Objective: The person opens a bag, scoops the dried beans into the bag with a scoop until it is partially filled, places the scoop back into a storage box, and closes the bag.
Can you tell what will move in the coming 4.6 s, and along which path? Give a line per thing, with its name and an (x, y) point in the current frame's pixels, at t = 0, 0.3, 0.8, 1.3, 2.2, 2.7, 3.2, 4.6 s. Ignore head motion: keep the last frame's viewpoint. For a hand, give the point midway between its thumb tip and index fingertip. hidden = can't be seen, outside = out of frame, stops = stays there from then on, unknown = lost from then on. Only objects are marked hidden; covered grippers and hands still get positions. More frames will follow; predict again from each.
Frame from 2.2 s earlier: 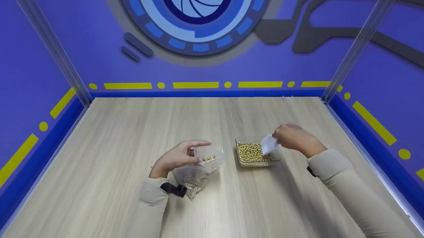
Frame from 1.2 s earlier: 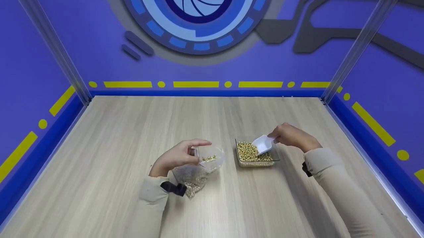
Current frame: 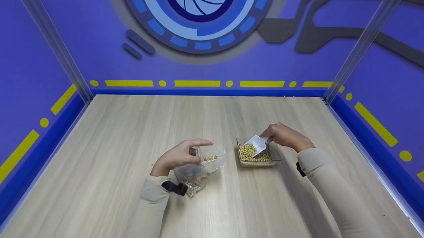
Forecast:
right hand: (265, 142) (265, 144) (267, 148) (267, 151) (268, 152) (267, 150) stops

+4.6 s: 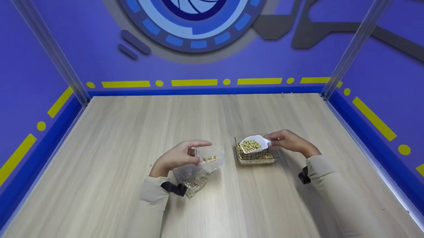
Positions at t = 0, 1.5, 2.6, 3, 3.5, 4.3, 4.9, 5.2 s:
white plastic scoop: (254, 144) (242, 140) (227, 147) stops
right hand: (266, 145) (255, 141) (242, 146) stops

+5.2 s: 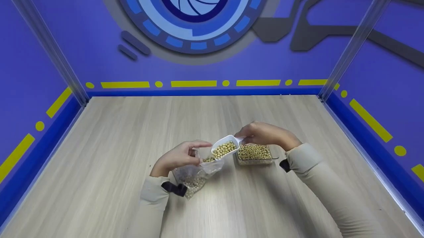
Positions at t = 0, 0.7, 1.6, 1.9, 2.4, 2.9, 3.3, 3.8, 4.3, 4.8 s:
white plastic scoop: (227, 146) (226, 145) (225, 145) (226, 144) (236, 140) (250, 137) (263, 140) (268, 144) (268, 143) (266, 146)
right hand: (241, 145) (240, 144) (240, 141) (240, 140) (250, 137) (264, 135) (275, 138) (281, 140) (280, 138) (276, 143)

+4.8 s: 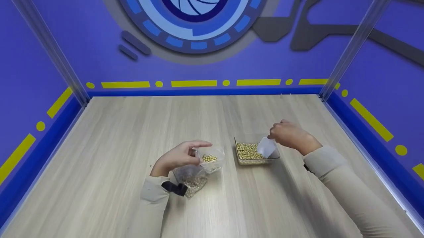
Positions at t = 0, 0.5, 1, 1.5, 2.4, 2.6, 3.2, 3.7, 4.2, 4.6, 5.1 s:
white plastic scoop: (266, 146) (266, 148) (260, 148) (254, 149) (251, 150) (250, 150) (252, 150) (254, 149) (255, 148) (255, 148) (254, 144)
right hand: (276, 142) (279, 146) (273, 147) (267, 149) (265, 151) (264, 151) (264, 149) (265, 148) stops

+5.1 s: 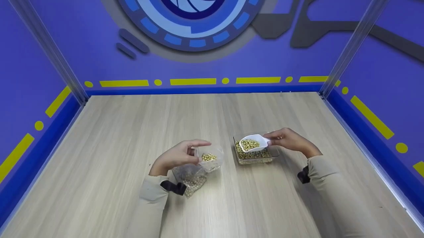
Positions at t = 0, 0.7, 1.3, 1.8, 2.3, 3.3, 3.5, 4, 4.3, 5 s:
white plastic scoop: (254, 143) (246, 141) (232, 144) (225, 147) (224, 147) (223, 144) (223, 143) (225, 139) (225, 138) (238, 135)
right hand: (266, 143) (259, 142) (247, 143) (240, 146) (239, 147) (238, 142) (238, 139) (239, 133) (241, 133) (253, 134)

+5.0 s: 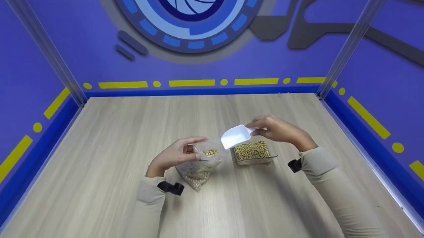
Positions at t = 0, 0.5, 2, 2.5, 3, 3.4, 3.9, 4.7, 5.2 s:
clear plastic zip bag of beans: (201, 165) (201, 164) (200, 164) (201, 163) (201, 163) (207, 160) (216, 155) stops
white plastic scoop: (237, 136) (250, 139) (248, 152) (252, 151) stops
left hand: (206, 150) (205, 145) (201, 145) (201, 144) (200, 143) (202, 142) stops
right hand: (252, 135) (263, 140) (244, 145) (230, 152) (229, 153) (233, 148) (240, 143) stops

